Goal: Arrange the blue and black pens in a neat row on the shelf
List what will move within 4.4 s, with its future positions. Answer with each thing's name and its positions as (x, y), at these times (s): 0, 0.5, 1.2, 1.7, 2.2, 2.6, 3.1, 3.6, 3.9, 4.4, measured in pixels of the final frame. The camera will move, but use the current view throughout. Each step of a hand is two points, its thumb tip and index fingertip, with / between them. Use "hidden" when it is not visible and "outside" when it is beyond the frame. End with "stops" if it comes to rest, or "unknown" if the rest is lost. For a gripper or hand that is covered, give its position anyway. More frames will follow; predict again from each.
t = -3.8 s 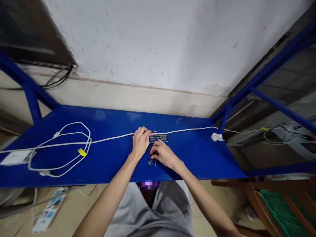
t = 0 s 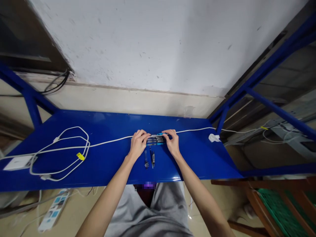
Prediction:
light blue pen: (157, 135) (156, 136) (155, 137) (155, 140) (154, 139) (154, 138) (154, 138) (156, 135) (154, 140) (151, 142)
left hand: (149, 136)/(151, 136) (150, 137)/(153, 137) (151, 139)/(153, 136) (153, 141)/(155, 139) (151, 140)/(154, 139) (152, 139)/(153, 137) (151, 139)/(152, 138) (149, 137)/(149, 136) (147, 143)/(147, 143) (145, 144)/(145, 145)
right hand: (164, 133)/(162, 134) (161, 134)/(160, 135) (159, 138)/(157, 138) (160, 136)/(160, 145) (156, 139)/(159, 145) (157, 138)/(157, 140) (159, 137)/(159, 141) (164, 135)/(163, 135) (160, 147)/(158, 144) (166, 147)/(159, 144)

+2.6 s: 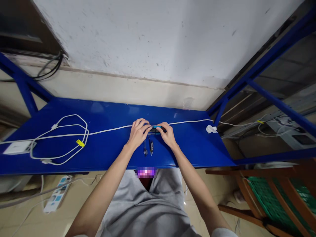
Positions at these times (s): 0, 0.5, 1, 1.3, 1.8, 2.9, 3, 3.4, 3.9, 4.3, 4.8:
light blue pen: (154, 127) (153, 127) (155, 124) (153, 129) (150, 131) (150, 136) (151, 136) (152, 135) (153, 135) stops
left hand: (151, 128)/(152, 127) (150, 128)/(151, 128) (148, 126)/(148, 126) (147, 131)/(147, 132) (144, 133)/(144, 134) (148, 137)/(148, 136) (148, 137)/(148, 136) (146, 136)/(147, 136) (146, 136)/(148, 134) (145, 138)/(142, 144) (144, 139)/(142, 145)
right hand: (156, 127)/(156, 129) (158, 126)/(158, 130) (164, 124)/(162, 124) (159, 136)/(157, 133) (165, 136)/(158, 133) (157, 137)/(154, 132) (156, 136)/(154, 134) (157, 137)/(156, 135) (159, 136)/(159, 134) (151, 141)/(153, 143) (151, 139)/(151, 137)

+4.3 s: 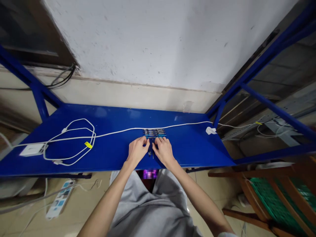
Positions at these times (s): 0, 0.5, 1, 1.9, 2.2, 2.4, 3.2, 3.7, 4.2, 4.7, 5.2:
clear pen with black cap: (149, 150) hidden hidden (158, 130) (158, 130) (158, 130) (157, 130) (158, 130) (156, 132) hidden hidden
left hand: (147, 140)/(145, 146) (147, 141)/(146, 146) (146, 138)/(145, 141) (153, 134)/(155, 134) (154, 134)/(154, 134) (153, 134)/(153, 134) (152, 134)/(153, 134) (153, 134)/(155, 133) (153, 135)/(155, 134) (151, 133)/(153, 133) (150, 132)/(152, 133)
right hand: (154, 143)/(155, 145) (154, 141)/(153, 139) (155, 140)/(154, 140) (167, 126)/(168, 128) (169, 125)/(169, 127) (167, 126)/(167, 128) (167, 127)/(167, 128) (168, 127)/(168, 128) (159, 132)/(159, 138) (151, 154)/(148, 154) (155, 148)/(149, 149)

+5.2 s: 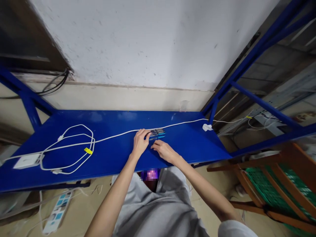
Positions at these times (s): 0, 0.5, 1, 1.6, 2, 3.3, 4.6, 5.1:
black pen with gray grip: (163, 144) (163, 144) (163, 144) (163, 144) (163, 144) (163, 144) hidden (154, 135)
right hand: (156, 148)/(150, 149) (152, 146)/(151, 148) (162, 130)/(160, 131) (160, 131)/(159, 132) (161, 130)/(160, 131) (158, 133)/(158, 133) (159, 142)/(159, 144) (156, 134)/(153, 135)

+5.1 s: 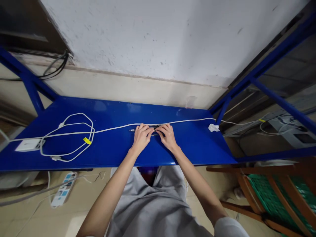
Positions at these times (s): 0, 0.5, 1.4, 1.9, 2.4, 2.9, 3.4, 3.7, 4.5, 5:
right hand: (157, 130)/(154, 130) (158, 131)/(155, 130) (157, 131)/(155, 130) (158, 130)/(158, 136) (158, 129)/(159, 135) (159, 129)/(159, 132) (157, 131)/(156, 130) (159, 130)/(158, 133) (160, 128)/(162, 133) (161, 128)/(162, 134)

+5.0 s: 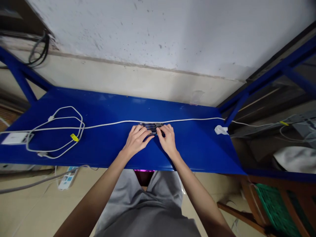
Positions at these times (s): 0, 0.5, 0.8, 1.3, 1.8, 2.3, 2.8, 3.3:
left hand: (153, 135)/(152, 133) (155, 138)/(151, 138) (153, 137)/(152, 135) (153, 135)/(153, 127) (145, 128)/(149, 117) (146, 128)/(151, 117) (150, 128)/(151, 117) (150, 128)/(150, 116)
right hand: (158, 128)/(158, 135) (158, 133)/(159, 139) (154, 132)/(158, 137) (155, 132)/(160, 136) (160, 132)/(158, 129) (160, 134)/(160, 133) (160, 130)/(161, 125) (160, 130)/(162, 123)

